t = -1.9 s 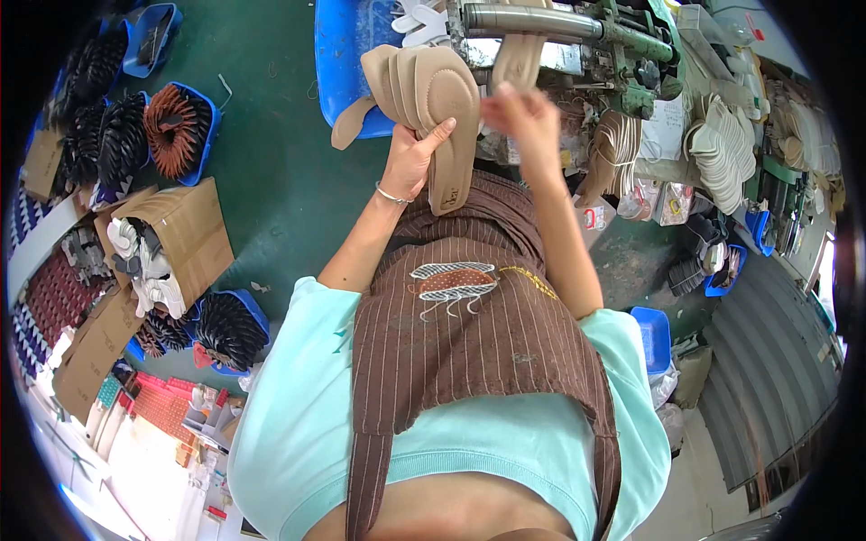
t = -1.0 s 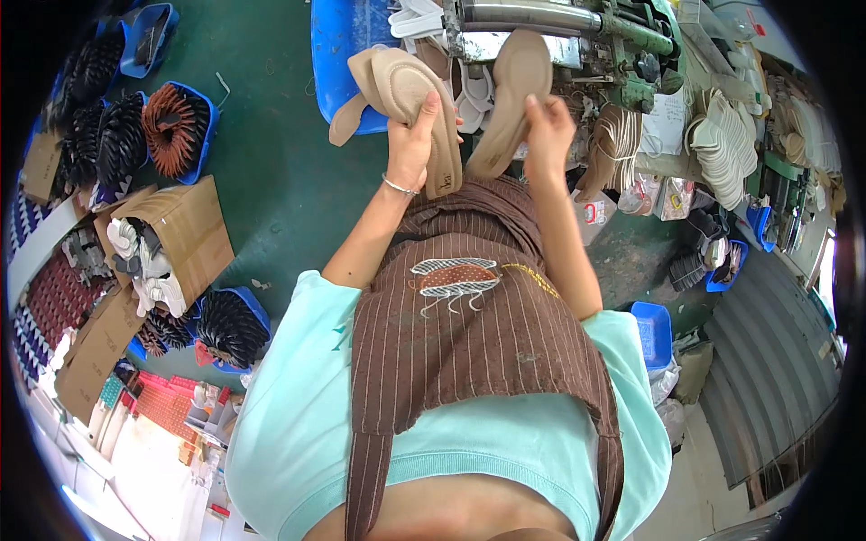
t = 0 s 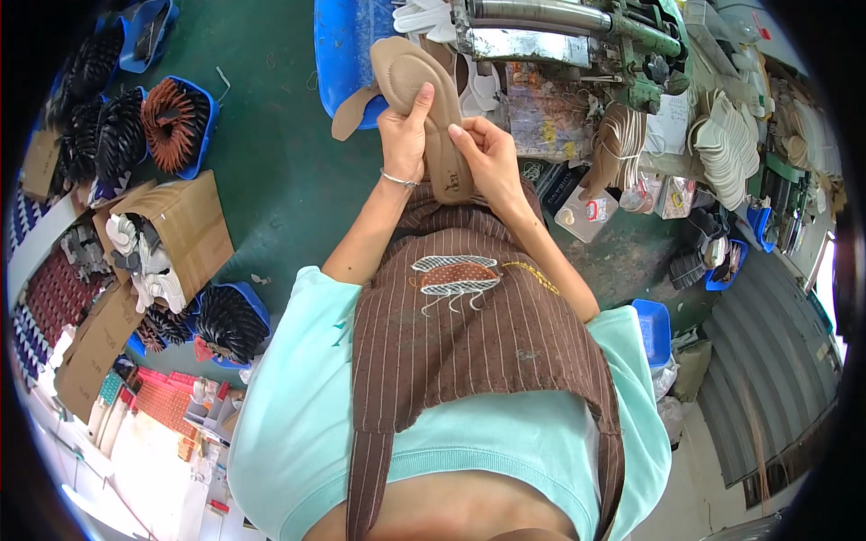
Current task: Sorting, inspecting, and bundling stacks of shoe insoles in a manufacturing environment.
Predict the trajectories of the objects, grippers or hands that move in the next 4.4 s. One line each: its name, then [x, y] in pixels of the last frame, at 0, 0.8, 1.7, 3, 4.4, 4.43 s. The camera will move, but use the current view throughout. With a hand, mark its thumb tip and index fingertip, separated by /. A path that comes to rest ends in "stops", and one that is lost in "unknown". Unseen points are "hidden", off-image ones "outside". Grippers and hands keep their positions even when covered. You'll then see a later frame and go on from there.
small stack of tan insoles: [424, 111] [490, 71] hidden hidden hidden hidden
thick bundle of tan and white insoles: [617, 146] [617, 146] [641, 180] [531, 178] [385, 117] [387, 118]
tan insole: hidden hidden hidden hidden [531, 82] [527, 100]
left hand: [424, 86]/[433, 86] [405, 92]/[419, 94] [646, 216]/[615, 146] [498, 260]/[527, 195] [333, 174]/[366, 103] [338, 172]/[366, 104]
right hand: [453, 126]/[449, 125] [517, 85]/[515, 87] [651, 220]/[663, 178] [581, 184]/[563, 187] [541, 105]/[542, 89] [537, 117]/[537, 101]

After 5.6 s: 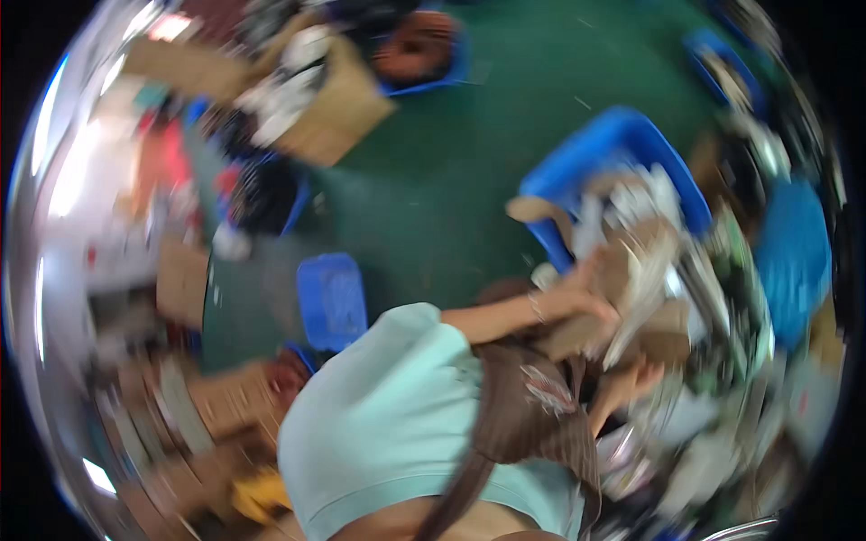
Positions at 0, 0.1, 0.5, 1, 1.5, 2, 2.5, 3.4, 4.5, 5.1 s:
thick bundle of tan and white insoles: [625, 287] [619, 289] [607, 290] [635, 315] [621, 322] [620, 314] [622, 307] [625, 295] [625, 305] [631, 309]
tan insole: [660, 338] [664, 330] [669, 318] hidden hidden hidden hidden hidden hidden hidden
left hand: [607, 317]/[604, 243] [613, 324]/[615, 245] [612, 334]/[602, 255] [625, 367]/[627, 291] [611, 338]/[611, 294] [613, 326]/[616, 284] [616, 320]/[620, 283] [618, 307]/[621, 280] [627, 322]/[630, 293] [632, 324]/[637, 292]
right hand: [642, 354]/[661, 355] [654, 346]/[667, 343] [684, 318]/[687, 315] [657, 339]/[651, 318] [654, 325]/[643, 316] [651, 320]/[640, 305] [657, 320]/[643, 308] [656, 318]/[641, 308] [668, 330]/[667, 317] [673, 330]/[663, 321]

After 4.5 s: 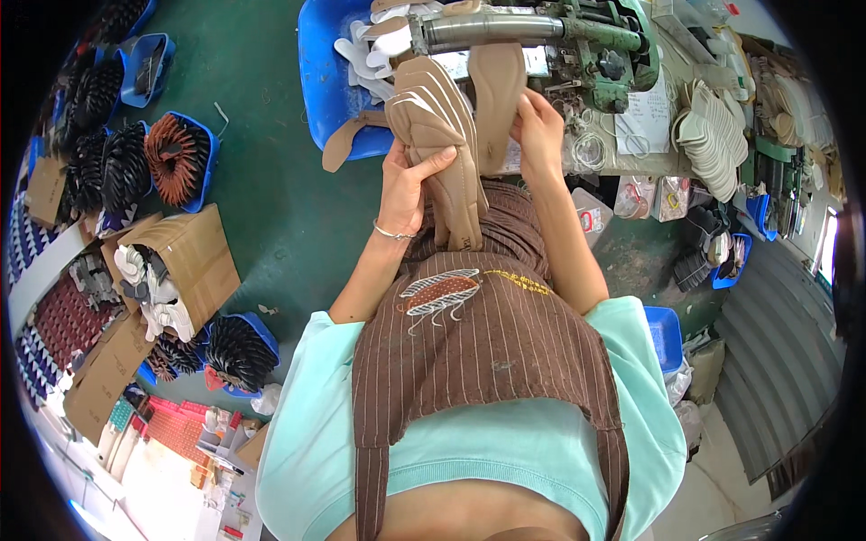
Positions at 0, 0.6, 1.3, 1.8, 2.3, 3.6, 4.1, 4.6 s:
thick bundle of tan and white insoles: [438, 139] [444, 136] [427, 128] [434, 130] [428, 137] [371, 105] [405, 131] [402, 143]
tan insole: hidden hidden hidden hidden hidden [453, 106] [496, 114] [504, 123]
left hand: [453, 151]/[434, 122] [457, 148]/[435, 115] [438, 123]/[439, 96] [467, 150]/[438, 116] [458, 153]/[435, 124] [346, 76]/[358, 68] [401, 115]/[404, 102] [401, 129]/[404, 114]
right hand: [519, 96]/[507, 87] [524, 89]/[508, 93] [463, 145]/[462, 126] [477, 139]/[484, 130] [486, 122]/[491, 126] [458, 176]/[465, 157] [477, 144]/[478, 131] [496, 166]/[495, 145]

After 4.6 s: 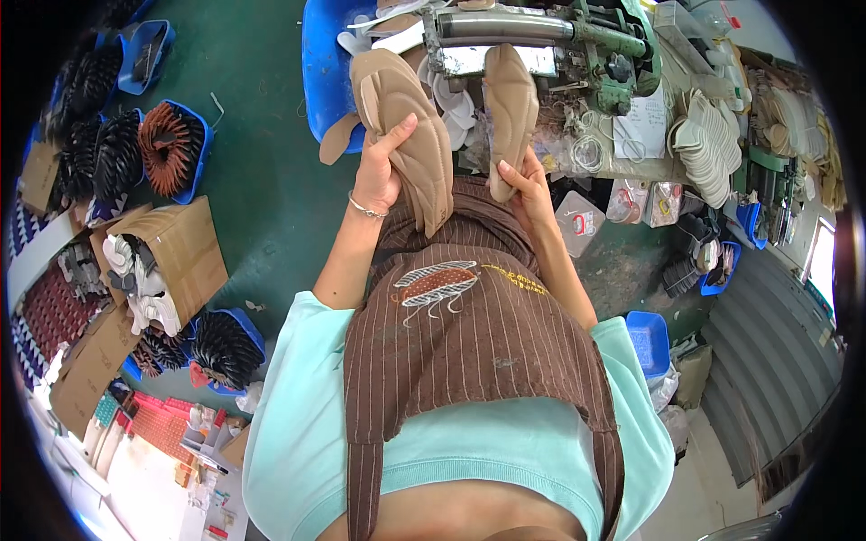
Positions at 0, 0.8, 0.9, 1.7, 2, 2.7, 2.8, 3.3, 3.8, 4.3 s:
thick bundle of tan and white insoles: [409, 133] [430, 120] [432, 120] [417, 120] [407, 121] [413, 127] [410, 126] [441, 124] [490, 111] [468, 1]
tan insole: [510, 119] [467, 116] [468, 116] [498, 59] hidden hidden hidden hidden hidden hidden
tan insole: hidden hidden hidden hidden hidden [498, 66] [483, 40] hidden hidden hidden
left hand: [410, 118]/[412, 104] [436, 101]/[427, 91] [437, 102]/[428, 91] [413, 108]/[414, 96] [411, 108]/[418, 101] [428, 116]/[428, 100] [428, 112]/[432, 100] [457, 125]/[453, 127] [459, 136]/[429, 109] [342, 209]/[317, 193]
right hand: [501, 161]/[500, 141] [470, 137]/[473, 120] [475, 136]/[477, 118] [506, 80]/[503, 72] [523, 97]/[513, 103] [500, 86]/[495, 83] [465, 111]/[456, 110] [464, 135]/[473, 141] [509, 111]/[512, 113] [469, 130]/[473, 132]

